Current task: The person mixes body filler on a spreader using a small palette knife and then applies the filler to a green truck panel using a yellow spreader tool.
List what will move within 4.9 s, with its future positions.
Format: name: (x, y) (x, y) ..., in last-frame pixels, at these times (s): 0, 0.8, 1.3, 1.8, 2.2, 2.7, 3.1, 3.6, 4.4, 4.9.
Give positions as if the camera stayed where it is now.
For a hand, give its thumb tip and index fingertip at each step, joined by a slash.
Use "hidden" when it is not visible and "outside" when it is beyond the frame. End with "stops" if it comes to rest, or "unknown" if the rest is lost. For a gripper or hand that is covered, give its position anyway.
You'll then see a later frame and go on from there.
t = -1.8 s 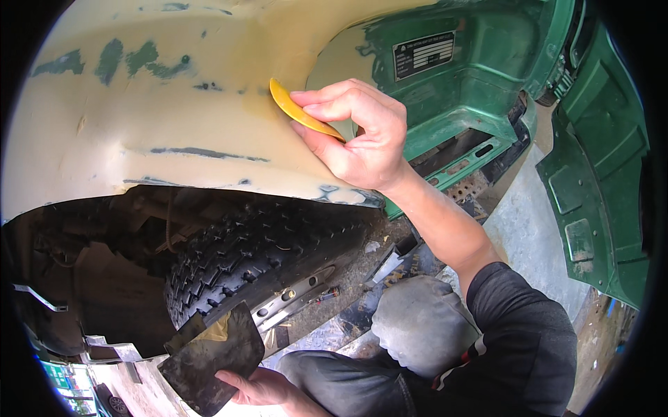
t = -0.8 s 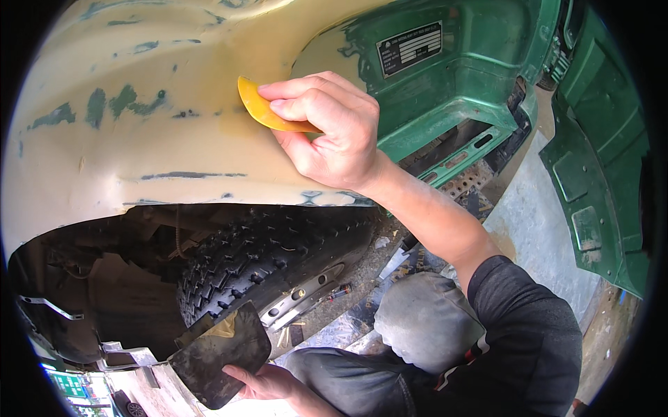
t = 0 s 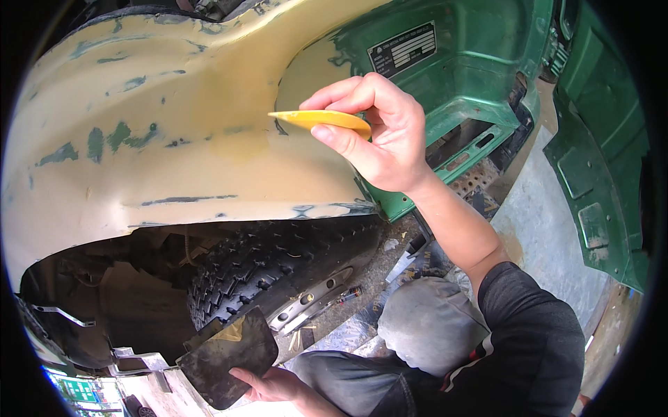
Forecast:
yellow plastic spreader: (322, 120) (307, 98) (416, 34) (375, 39) (333, 55) (303, 80) (290, 104) (288, 122) (309, 121) (285, 261)
pair of metal filler mixing blades: (228, 359) (227, 358) (229, 352) (230, 349) (228, 354) (227, 356) (228, 355) (229, 355) (227, 363) (259, 343)
left hand: (230, 371)/(231, 365) (229, 369)/(226, 361) (223, 364)/(220, 359) (222, 359)/(218, 355) (223, 360)/(218, 356) (223, 361)/(218, 357) (223, 362)/(219, 357) (225, 367)/(221, 362) (229, 381)/(224, 371) (235, 361)/(238, 331)
right hand: (318, 134)/(333, 121) (308, 101)/(334, 97) (408, 36)/(427, 44) (362, 41)/(385, 43) (333, 57)/(350, 59) (313, 83)/(324, 82) (302, 104)/(315, 107) (294, 123)/(311, 125) (311, 126)/(324, 116) (301, 271)/(308, 222)

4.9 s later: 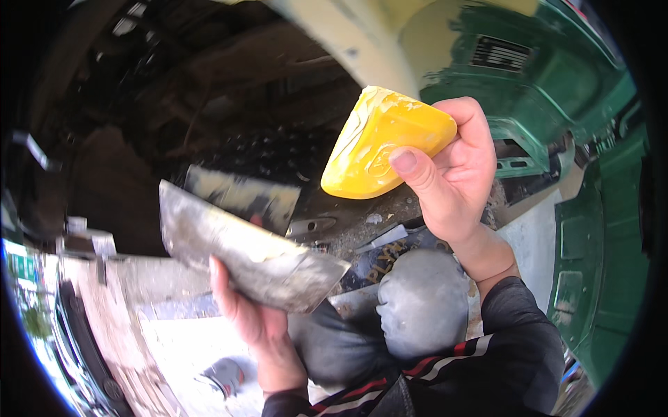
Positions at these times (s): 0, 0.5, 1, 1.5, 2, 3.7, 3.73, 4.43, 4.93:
yellow plastic spreader: (383, 142) (293, 235) (304, 232) (275, 253) (505, 118) (415, 53) (416, 49) (416, 59) (419, 33)
pair of metal filler mixing blades: (247, 250) (239, 256) (193, 287) (251, 302) (198, 290) (214, 262) (214, 262) (215, 261) (202, 271)
left hand: (211, 262)/(225, 228) (203, 271)/(215, 242) (192, 313)/(182, 284) (240, 308)/(189, 296) (203, 310)/(185, 300) (214, 287)/(182, 276) (215, 287)/(181, 277) (214, 284)/(191, 269) (197, 292)/(183, 284)
right hand: (407, 157)/(428, 116) (300, 255)/(307, 223) (299, 228)/(311, 207) (280, 247)/(282, 222) (491, 122)/(512, 112) (413, 60)/(433, 61) (417, 57)/(436, 58) (411, 70)/(435, 67) (413, 35)/(434, 38)

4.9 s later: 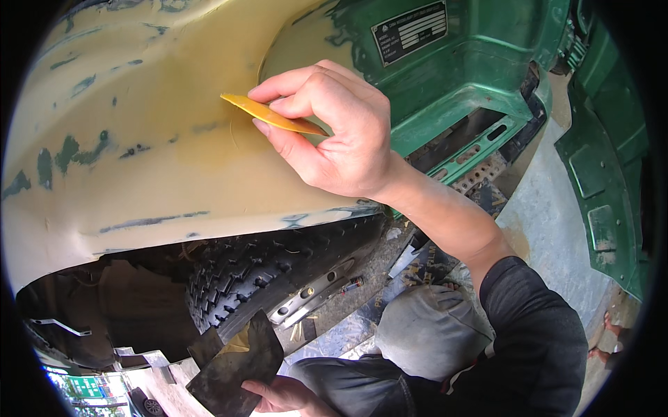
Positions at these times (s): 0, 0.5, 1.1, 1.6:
yellow plastic spreader: (271, 115) (275, 147) (266, 102) (249, 148)
right hand: (271, 117)/(286, 111) (274, 155)/(295, 145) (256, 108)/(275, 99) (242, 154)/(263, 146)

